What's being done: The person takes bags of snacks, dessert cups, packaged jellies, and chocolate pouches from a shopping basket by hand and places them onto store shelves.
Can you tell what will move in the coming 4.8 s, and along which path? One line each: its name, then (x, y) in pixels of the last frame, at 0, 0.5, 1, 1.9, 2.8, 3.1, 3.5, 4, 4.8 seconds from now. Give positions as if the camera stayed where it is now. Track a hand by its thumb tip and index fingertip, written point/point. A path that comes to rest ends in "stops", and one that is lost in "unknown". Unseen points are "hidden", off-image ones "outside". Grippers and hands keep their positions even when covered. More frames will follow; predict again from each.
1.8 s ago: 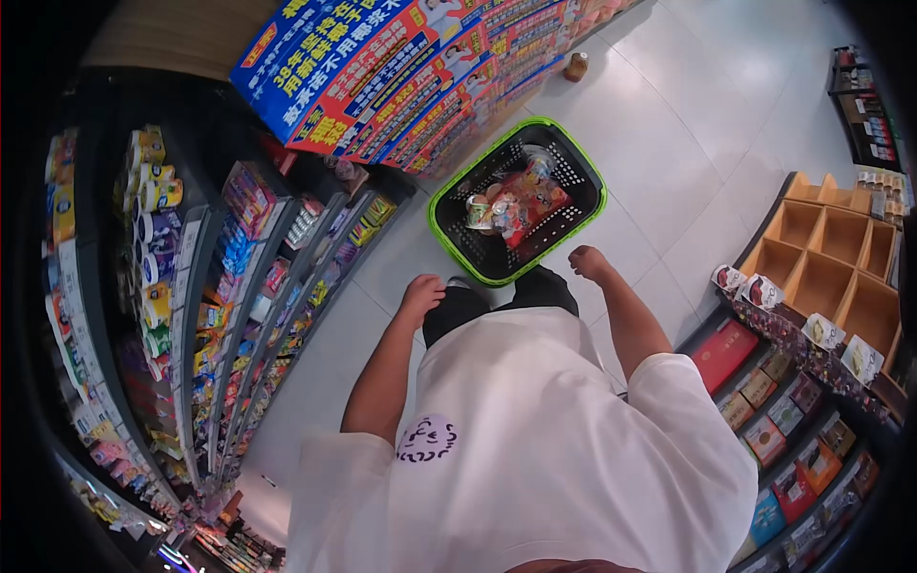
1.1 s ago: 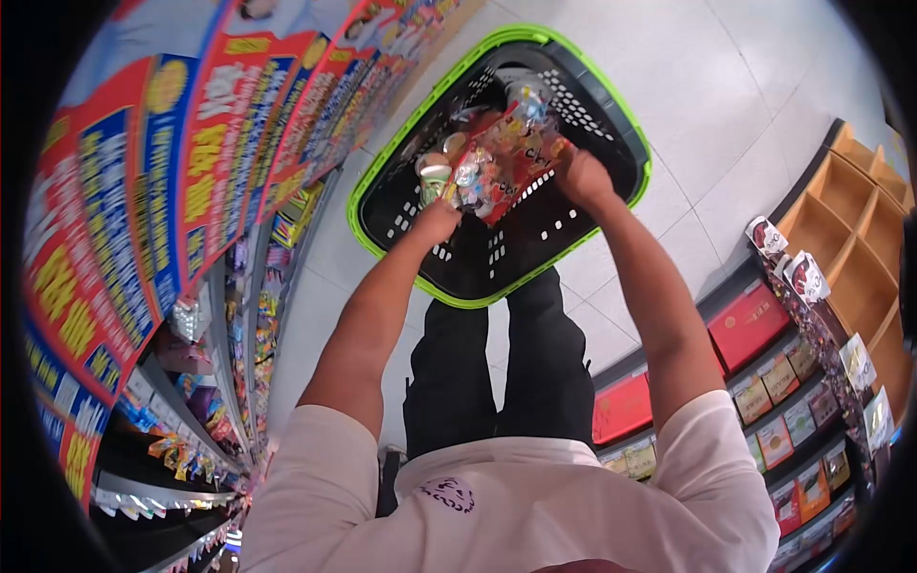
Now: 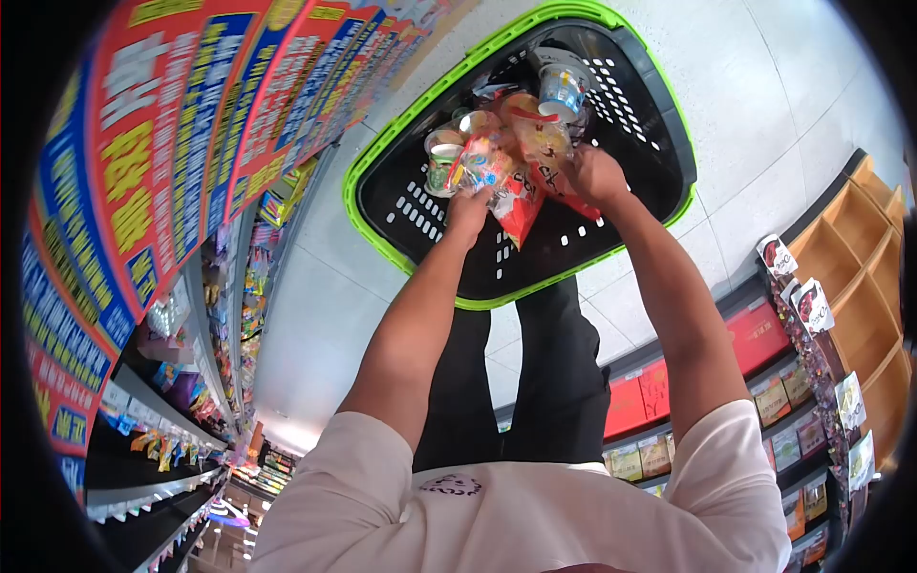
red and clear bag of pastel jellies: (496, 178) (449, 325) (318, 567) (254, 529) (235, 510) (252, 513) (256, 501) (246, 494) (250, 484)
red and clear bag of amber jellies: (547, 152) (603, 250) outside (212, 515) (201, 497) (222, 501) (226, 498) (218, 495) (224, 487)
left hand: (490, 187)/(492, 189) (417, 383)/(422, 353) outside (250, 553)/(244, 542) (242, 534)/(232, 522) (255, 533)/(246, 522) (256, 519)/(249, 510) (247, 511)/(239, 501) (251, 498)/(243, 490)
right hand: (565, 164)/(578, 168) (634, 285)/(622, 270) outside (228, 549)/(224, 537) (202, 517)/(204, 515) (224, 518)/(225, 515) (226, 514)/(227, 510) (216, 507)/(218, 504) (224, 497)/(224, 495)

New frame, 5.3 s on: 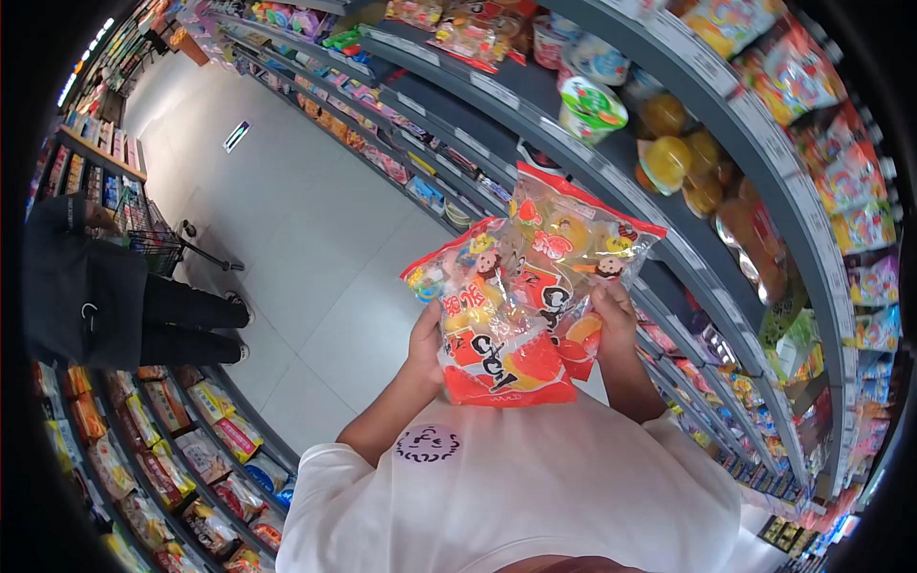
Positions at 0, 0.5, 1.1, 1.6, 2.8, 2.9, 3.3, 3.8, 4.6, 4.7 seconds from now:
red and clear bag of pastel jellies: (481, 318) (388, 198) (347, 139) (332, 131) (367, 95) (369, 99) (363, 98) (356, 88) (358, 76) (363, 72)
red and clear bag of amber jellies: (570, 262) (454, 132) (408, 87) (385, 86) (449, 77) (433, 56) (410, 28) (410, 7) (398, 17) (398, 17)
left hand: (433, 297)/(471, 282) (332, 162)/(365, 158) (300, 94)/(337, 92) (300, 80)/(336, 83) (336, 53)/(364, 54) (335, 56)/(364, 59) (326, 55)/(359, 59) (315, 55)/(345, 58) (319, 44)/(346, 44) (322, 40)/(350, 40)
right hand: (600, 290)/(581, 276) (467, 124)/(455, 122) (411, 67)/(407, 66) (375, 41)/(379, 50) (362, 97)/(388, 96) (386, 63)/(386, 75) (407, 24)/(405, 25) outside (398, 51)/(410, 43) (374, 90)/(389, 84)

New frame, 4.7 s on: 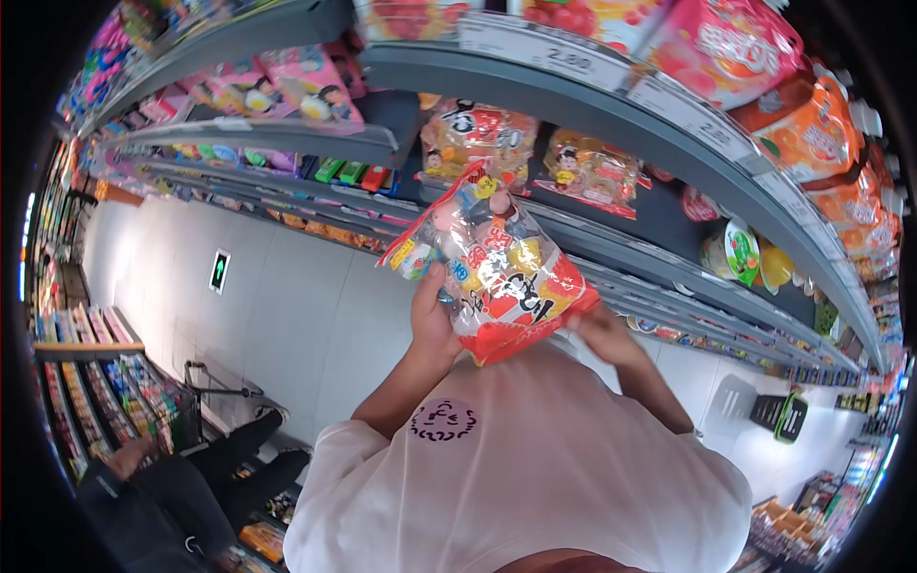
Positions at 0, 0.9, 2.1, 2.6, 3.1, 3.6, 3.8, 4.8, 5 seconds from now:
red and clear bag of pastel jellies: (490, 268) (627, 278) (624, 215) (594, 185) (623, 194) stops
left hand: (435, 262)/(470, 240) (562, 272)/(573, 249) (600, 256)/(605, 239) (592, 263)/(602, 221) (586, 272)/(596, 241) (518, 334)/(515, 331) (458, 371)/(454, 366) (527, 406)/(522, 408) (585, 418)/(580, 420)
right hand: (565, 323)/(553, 288) (683, 275)/(669, 259) (683, 201)/(680, 180) (646, 158)/(643, 147) (682, 273)/(678, 262) (599, 348)/(598, 346) (615, 399)/(614, 399) (625, 450)/(622, 447) (638, 480)/(636, 479)

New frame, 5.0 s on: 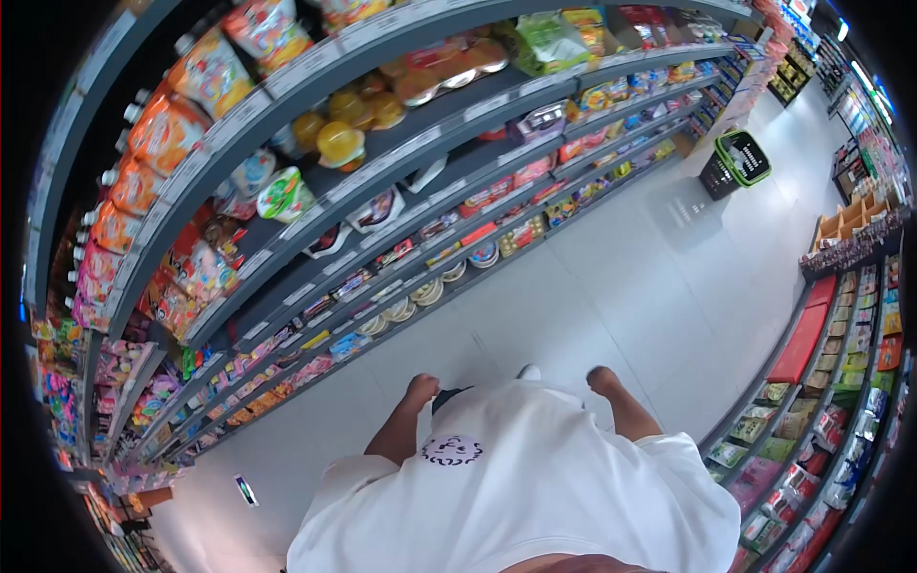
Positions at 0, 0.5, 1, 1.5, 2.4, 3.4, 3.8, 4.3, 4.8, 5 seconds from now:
left hand: (437, 382)/(438, 387) (489, 325)/(487, 333) (563, 236)/(554, 244) (614, 197)/(609, 203) (698, 163)/(694, 168) (725, 137)/(722, 140) (743, 137)/(742, 139) (747, 141)/(746, 143) (734, 159)/(725, 155) (727, 164)/(716, 155)
right hand: (588, 378)/(587, 379) (627, 368)/(625, 368) (664, 300)/(662, 304) (706, 271)/(703, 273) (756, 227)/(753, 230) (783, 187)/(780, 190) (784, 169)/(782, 174) (767, 145)/(766, 149) (746, 161)/(745, 169) (741, 156)/(742, 165)

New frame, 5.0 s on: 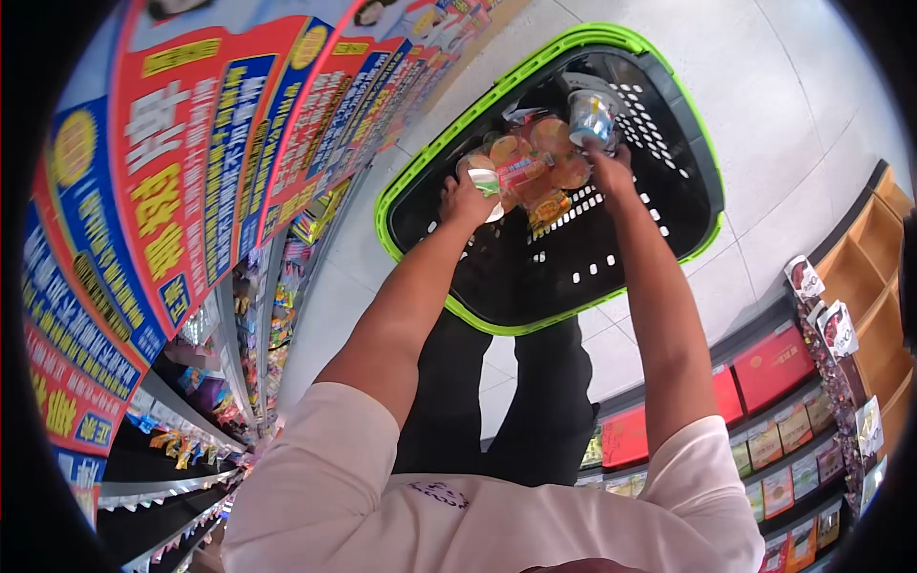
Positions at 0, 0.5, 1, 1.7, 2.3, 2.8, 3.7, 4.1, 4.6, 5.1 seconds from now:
green-lidded dessert cup: (484, 189) (486, 192) (492, 241) outside (282, 552) (267, 557) (245, 543) (251, 526) (254, 512) (250, 504)
blue-lidded dessert cup: (592, 120) (596, 123) (602, 223) outside outside outside (265, 534) (272, 521) (268, 504) (265, 495)
left hand: (499, 198)/(461, 164) (500, 192)/(459, 167) (465, 244)/(479, 227) outside outside outside outside/(247, 559) (269, 562)/(254, 544) (267, 545)/(254, 529) (256, 530)/(250, 519)
right hand: (587, 140)/(615, 140) (584, 130)/(606, 137) (597, 263)/(619, 239) outside outside outside outside/(257, 554) (281, 560)/(259, 536) (269, 536)/(255, 514) (259, 517)/(253, 506)

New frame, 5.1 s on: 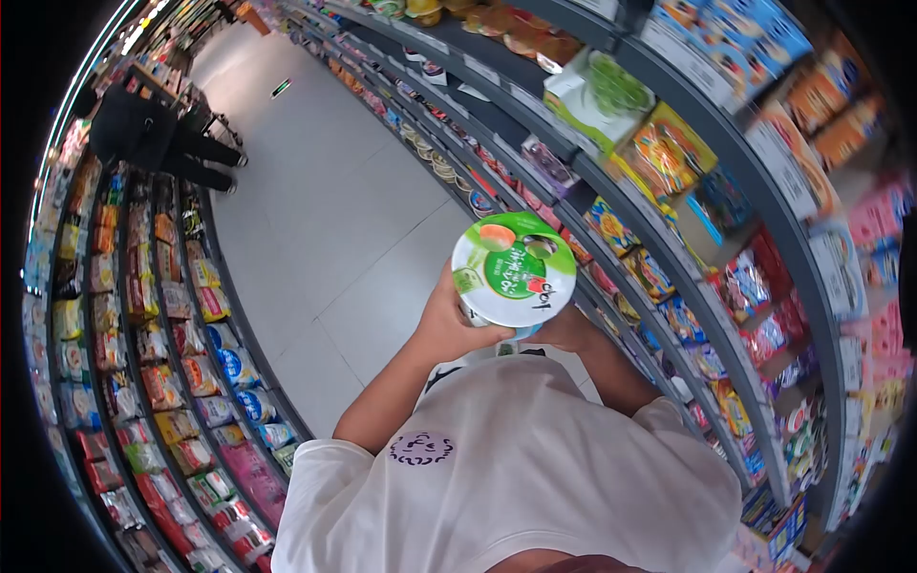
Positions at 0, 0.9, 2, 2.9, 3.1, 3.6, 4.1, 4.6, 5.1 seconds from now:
green-lidded dessert cup: (513, 272) (352, 130) (337, 17) outside outside outside outside outside outside
blue-lidded dessert cup: (519, 332) (365, 168) (347, 36) (343, 10) (344, 4) outside outside stops
left hand: (512, 335)/(487, 253) (339, 162)/(348, 131) (328, 27)/(335, 22) outside outside outside outside outside outside
right hand: (520, 341)/(509, 285) (356, 184)/(368, 147) (342, 44)/(351, 30) (334, 14)/(354, 9) (336, 6)/(354, 4) outside outside stops

